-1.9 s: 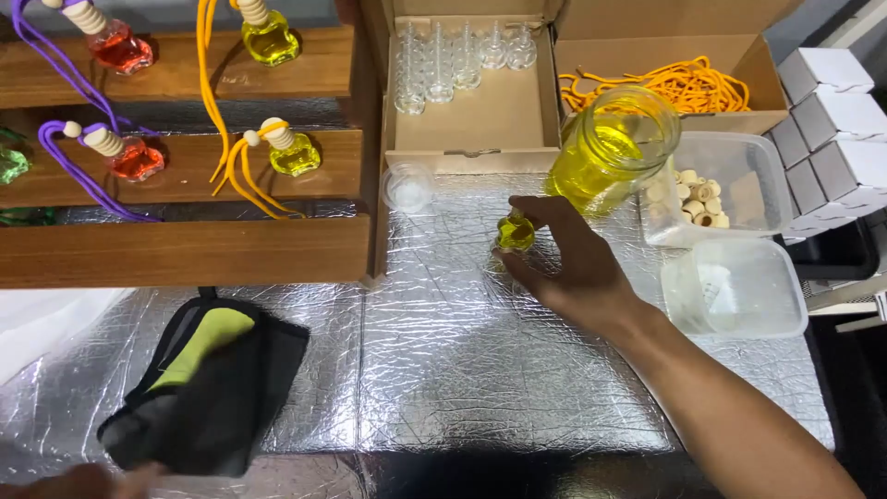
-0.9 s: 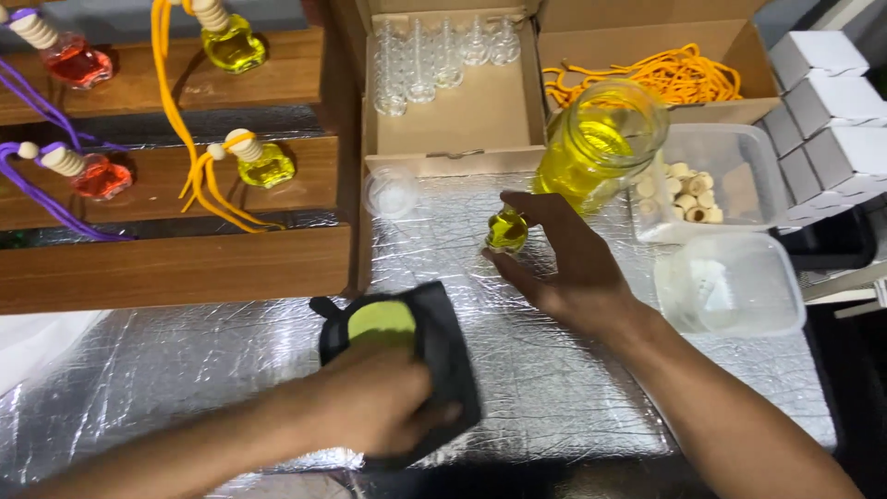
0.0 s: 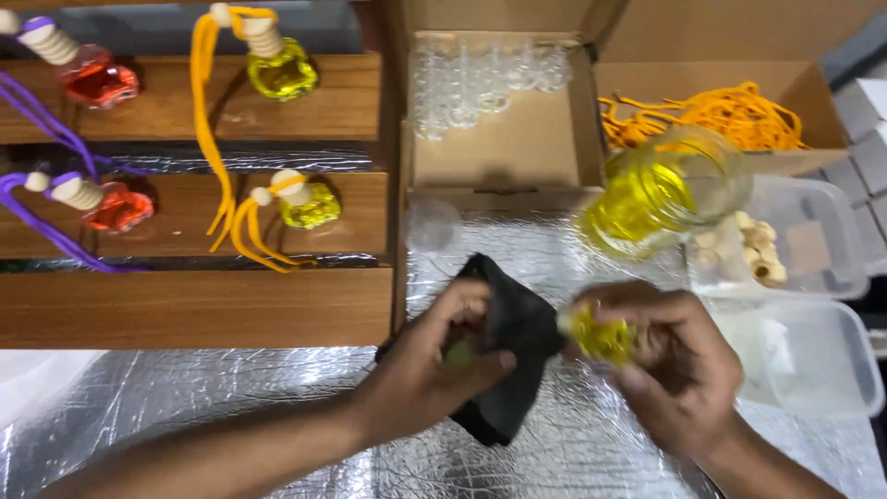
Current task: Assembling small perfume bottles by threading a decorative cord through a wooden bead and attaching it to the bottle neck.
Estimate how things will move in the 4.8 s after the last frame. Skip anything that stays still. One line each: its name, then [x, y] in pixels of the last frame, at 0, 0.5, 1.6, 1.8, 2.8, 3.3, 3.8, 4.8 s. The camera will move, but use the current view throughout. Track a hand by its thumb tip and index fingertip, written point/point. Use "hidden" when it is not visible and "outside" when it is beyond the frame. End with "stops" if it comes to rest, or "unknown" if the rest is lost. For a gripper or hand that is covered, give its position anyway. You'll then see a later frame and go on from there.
small glass bottle of yellow perfume: [600, 333] [554, 353] [551, 369] [549, 343] [498, 343] [497, 357] [509, 325] [476, 352]
black and green cloth: [492, 347] [476, 342] [476, 354] [470, 348] [457, 342] [453, 336] stops
left hand: [507, 356]/[505, 311] [478, 363]/[488, 339] [478, 344]/[468, 324] [473, 352]/[477, 324] [475, 353]/[464, 354] [460, 356]/[448, 361] [466, 343]/[467, 341] [451, 340]/[473, 330]
right hand: [615, 367]/[597, 320] [572, 351]/[540, 347] [540, 372]/[544, 382] [549, 346]/[534, 337] [515, 359]/[503, 314] [498, 395]/[523, 355] [523, 354]/[536, 322] [496, 389]/[509, 326]

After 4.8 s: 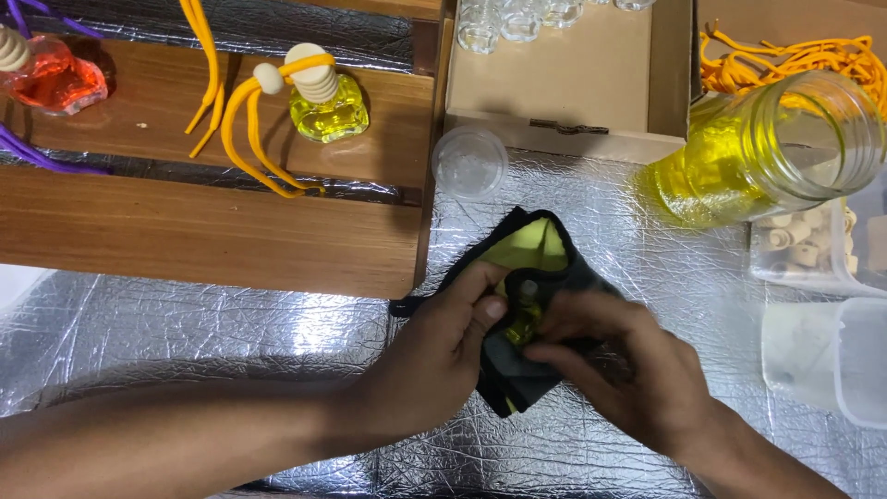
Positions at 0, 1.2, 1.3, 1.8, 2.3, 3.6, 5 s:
small glass bottle of yellow perfume: [524, 319] [549, 308] [544, 314] [560, 322] [563, 319] [647, 247] [698, 249]
black and green cloth: [529, 305] [533, 313] [531, 312] [531, 308] [531, 313] [561, 327] [299, 399]
left hand: [501, 304]/[524, 293] [526, 313]/[533, 292] [525, 309]/[531, 288] [531, 322]/[527, 313] [532, 316]/[529, 324] [545, 387]/[555, 282] [253, 487]/[303, 450]
right hand: [541, 361]/[571, 294] [570, 338]/[585, 326] [552, 352]/[575, 348] [535, 374]/[566, 295] [566, 351]/[595, 304] [649, 270]/[697, 276] [692, 279]/[741, 231]

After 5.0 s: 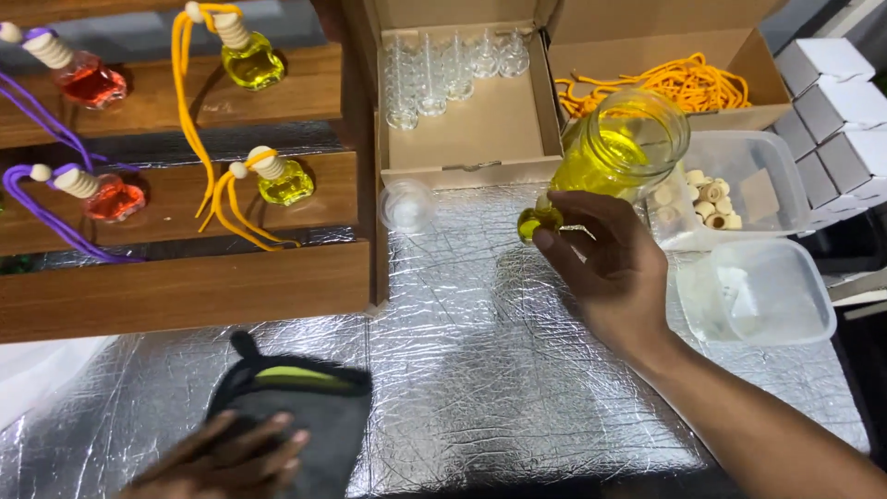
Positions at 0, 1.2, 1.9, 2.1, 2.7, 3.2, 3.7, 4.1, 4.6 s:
small glass bottle of yellow perfume: [539, 222] [520, 219] [492, 219] [493, 226] [523, 232] [526, 239] [511, 233] [502, 232] [506, 247]
black and green cloth: [294, 419] [137, 377] stops
left hand: [260, 498]/[298, 457] [512, 237]/[501, 209] [479, 230]/[491, 204] [484, 236]/[488, 215] [507, 257]/[510, 244] [509, 259]/[504, 256] [487, 236]/[489, 232] [478, 224]/[489, 215] [491, 235]/[487, 226]
right hand: [543, 244]/[561, 203] [541, 232]/[535, 201] [510, 255]/[528, 208] [508, 254]/[511, 230] [542, 223]/[540, 205] [551, 216]/[544, 220] [542, 222]/[530, 214] [527, 248]/[528, 228] [499, 275]/[516, 255]

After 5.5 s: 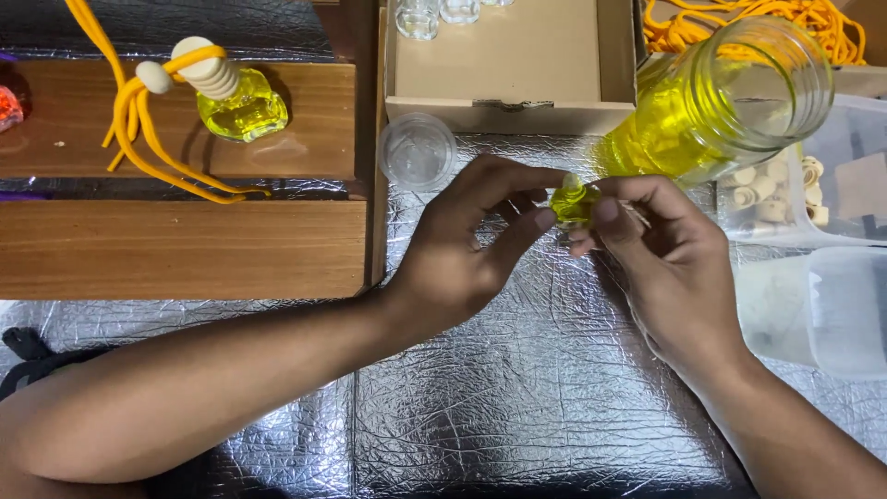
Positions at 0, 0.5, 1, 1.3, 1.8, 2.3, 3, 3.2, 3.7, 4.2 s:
small glass bottle of yellow perfume: [572, 202] [563, 188] [551, 183] [545, 187] [540, 183] stops
left hand: [549, 217]/[562, 176] [545, 219]/[557, 162] [542, 223]/[549, 157] [530, 219]/[544, 155] [518, 216]/[533, 142] [523, 225]/[540, 152] [522, 222]/[544, 150] [532, 222]/[553, 163] [550, 312]/[589, 326] [543, 326]/[588, 329]
right hand: [600, 209]/[591, 199] [591, 216]/[589, 195] [579, 228]/[570, 187] [574, 240]/[564, 207] [572, 239]/[566, 183] [565, 244]/[563, 184] [563, 244]/[574, 177] [591, 240]/[594, 176] outside [834, 171]/[798, 191]

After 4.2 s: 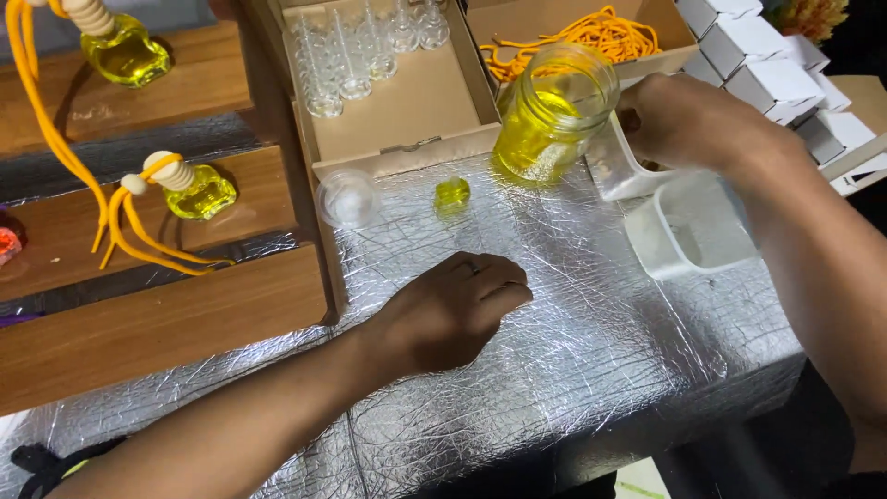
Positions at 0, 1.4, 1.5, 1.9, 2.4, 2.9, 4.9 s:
ribbed wooden bead cap: hidden [548, 247] [510, 272] [504, 265] [497, 256] [499, 264] [481, 233]
left hand: [490, 303]/[524, 294] [522, 311]/[513, 232] [523, 314]/[512, 245] [504, 283]/[507, 262] [494, 266]/[507, 248] [498, 267]/[513, 259] [483, 246]/[487, 219]
right hand: [647, 128]/[635, 148] [574, 248]/[545, 250] [536, 278]/[520, 281] [529, 274]/[515, 269] [571, 6]/[553, 19] [518, 56]/[512, 54] [679, 154]/[654, 127]

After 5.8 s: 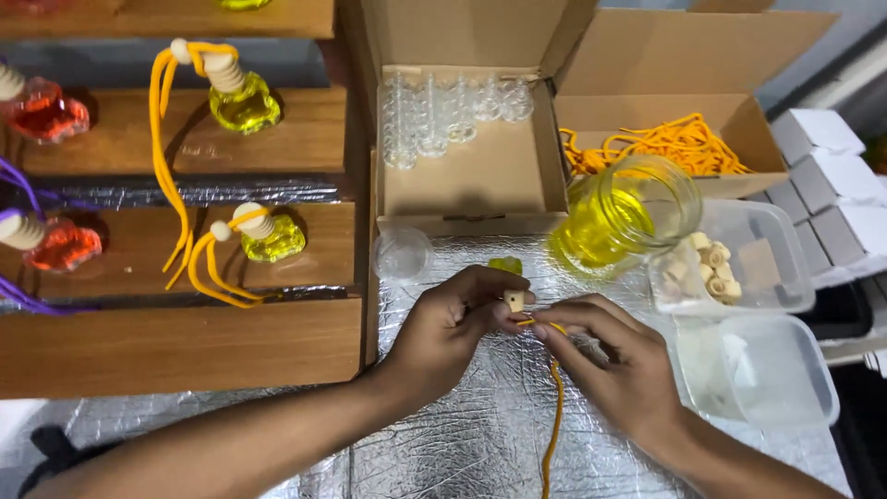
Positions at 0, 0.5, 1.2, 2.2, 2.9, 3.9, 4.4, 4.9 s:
ribbed wooden bead cap: [514, 301] [520, 308] [516, 310] [525, 312] [533, 325] [530, 321] [522, 306] [529, 313]
left hand: [509, 304]/[521, 289] [523, 321]/[521, 301] [526, 327]/[520, 306] [516, 321]/[525, 304] [528, 340]/[536, 316] [520, 334]/[533, 310] [509, 315]/[519, 296] [514, 317]/[526, 299]
right hand: [540, 336]/[538, 319] [555, 330]/[555, 315] [543, 333]/[531, 310] [554, 326]/[553, 316] [556, 328]/[544, 319] [559, 318]/[549, 317] [558, 323]/[559, 305] [551, 345]/[554, 297]

